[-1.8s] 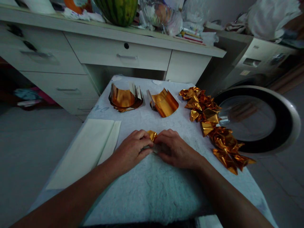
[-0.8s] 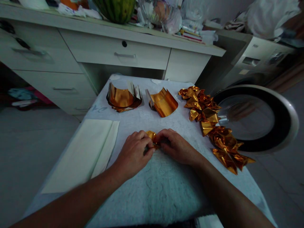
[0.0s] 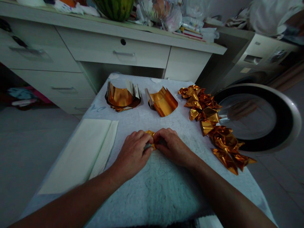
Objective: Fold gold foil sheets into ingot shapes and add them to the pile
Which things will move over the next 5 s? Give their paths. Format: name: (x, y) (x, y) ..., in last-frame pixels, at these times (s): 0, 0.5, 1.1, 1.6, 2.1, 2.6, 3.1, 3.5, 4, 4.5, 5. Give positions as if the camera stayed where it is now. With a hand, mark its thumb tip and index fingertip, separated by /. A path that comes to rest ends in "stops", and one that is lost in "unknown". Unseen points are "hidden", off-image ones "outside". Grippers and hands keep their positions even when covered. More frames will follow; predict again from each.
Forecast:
left hand: (149, 147)/(151, 146) (151, 148)/(150, 149) (150, 148)/(150, 148) (150, 147)/(150, 149) (148, 148)/(151, 148) (148, 147)/(151, 148) (148, 147)/(153, 148) (149, 152)/(153, 147) (148, 150)/(151, 150) (138, 139)/(142, 141) (141, 143)/(147, 136)
right hand: (158, 144)/(154, 143) (159, 146)/(155, 143) (157, 147)/(155, 144) (156, 147)/(154, 144) (160, 147)/(154, 143) (155, 146)/(153, 140) (165, 147)/(155, 140) (160, 150)/(156, 146) (153, 149)/(151, 148) (155, 148)/(155, 151) (160, 143)/(157, 145)

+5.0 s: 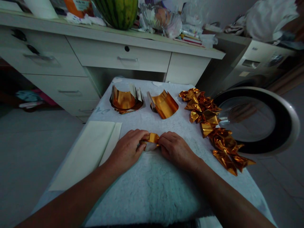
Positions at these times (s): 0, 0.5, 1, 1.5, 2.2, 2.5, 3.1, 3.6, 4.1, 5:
left hand: (143, 144)/(149, 138) (146, 152)/(149, 145) (145, 150)/(146, 148) (146, 146)/(146, 150) (147, 148)/(146, 151) (147, 149)/(147, 151) (146, 147)/(147, 150) (145, 146)/(147, 149) (144, 145)/(147, 148) (144, 142)/(141, 148)

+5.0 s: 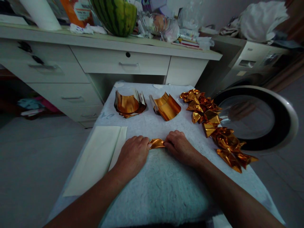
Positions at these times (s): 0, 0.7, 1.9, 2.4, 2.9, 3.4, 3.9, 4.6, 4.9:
left hand: (149, 144)/(146, 150) (151, 146)/(148, 151) (150, 147)/(146, 151) (149, 146)/(152, 147) (147, 146)/(152, 147) (148, 148)/(153, 148) (144, 149)/(153, 146) stops
right hand: (164, 143)/(166, 147) (165, 143)/(167, 147) (163, 143)/(168, 147) (164, 143)/(162, 145) (155, 146)/(160, 147) (150, 147)/(158, 145) (159, 146)/(160, 145) (168, 145)/(163, 137) (171, 145)/(164, 137)

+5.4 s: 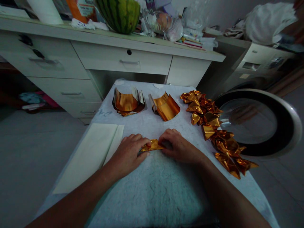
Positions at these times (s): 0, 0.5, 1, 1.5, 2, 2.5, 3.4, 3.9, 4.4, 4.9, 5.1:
left hand: (147, 152)/(151, 147) (149, 148)/(155, 144) (147, 143)/(153, 140) (146, 142)/(152, 140) (145, 140)/(151, 141) (146, 139)/(150, 139) (149, 140)/(152, 138) (146, 139)/(151, 137) (148, 140)/(151, 142) (148, 139)/(152, 141) (149, 141)/(154, 143)
right hand: (165, 150)/(161, 146) (161, 145)/(158, 145) (160, 142)/(158, 143) (159, 140)/(157, 143) (159, 141)/(156, 143) (159, 142)/(155, 141) (160, 140)/(158, 139) (157, 142)/(154, 139) stops

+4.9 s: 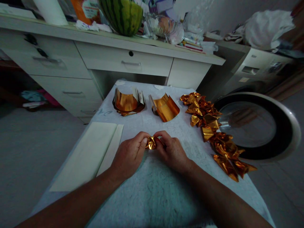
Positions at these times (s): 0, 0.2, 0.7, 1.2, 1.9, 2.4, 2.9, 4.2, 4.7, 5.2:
gold foil ingot: (151, 143) (151, 144) (153, 142) (159, 145) (157, 148) (155, 148) (155, 147) (159, 141) (205, 121) (217, 117)
left hand: (147, 139)/(151, 142) (148, 141)/(152, 143) (145, 146)/(153, 140) (148, 146)/(152, 147) (151, 146)/(150, 144) (150, 147)/(150, 146) (147, 149)/(149, 151) (145, 145)/(153, 143) (145, 145)/(153, 138) (147, 146)/(154, 141)
right hand: (157, 143)/(154, 140) (157, 142)/(154, 140) (159, 141)/(155, 138) (169, 143)/(164, 136) (165, 149)/(167, 146) (164, 151)/(166, 148) (164, 151)/(166, 148) (164, 136)/(165, 137) (209, 119)/(209, 117) (231, 120)/(230, 117)

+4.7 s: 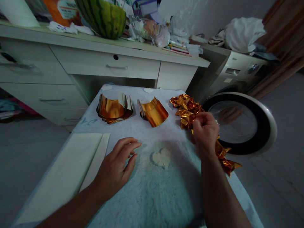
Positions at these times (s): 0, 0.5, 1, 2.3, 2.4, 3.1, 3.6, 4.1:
gold foil ingot: (193, 123) (204, 118) (197, 119) hidden hidden hidden hidden hidden
gold foil sheet with white back: (154, 112) (154, 112) (154, 112) (154, 112) (155, 112) (156, 124) (147, 145) (147, 151)
left hand: (133, 154)/(141, 146) (135, 155)/(143, 148) (136, 157)/(143, 151) (137, 156)/(144, 155) (136, 156)/(143, 155) (136, 153)/(133, 133) (129, 152)/(137, 137) (136, 163)/(140, 164)
right hand: (197, 122)/(196, 119) (217, 121)/(216, 118) (199, 119)/(198, 117) (164, 117)/(167, 115) (167, 116)/(169, 115) (171, 128)/(171, 128) (164, 155)/(161, 153) (160, 164)/(150, 162)

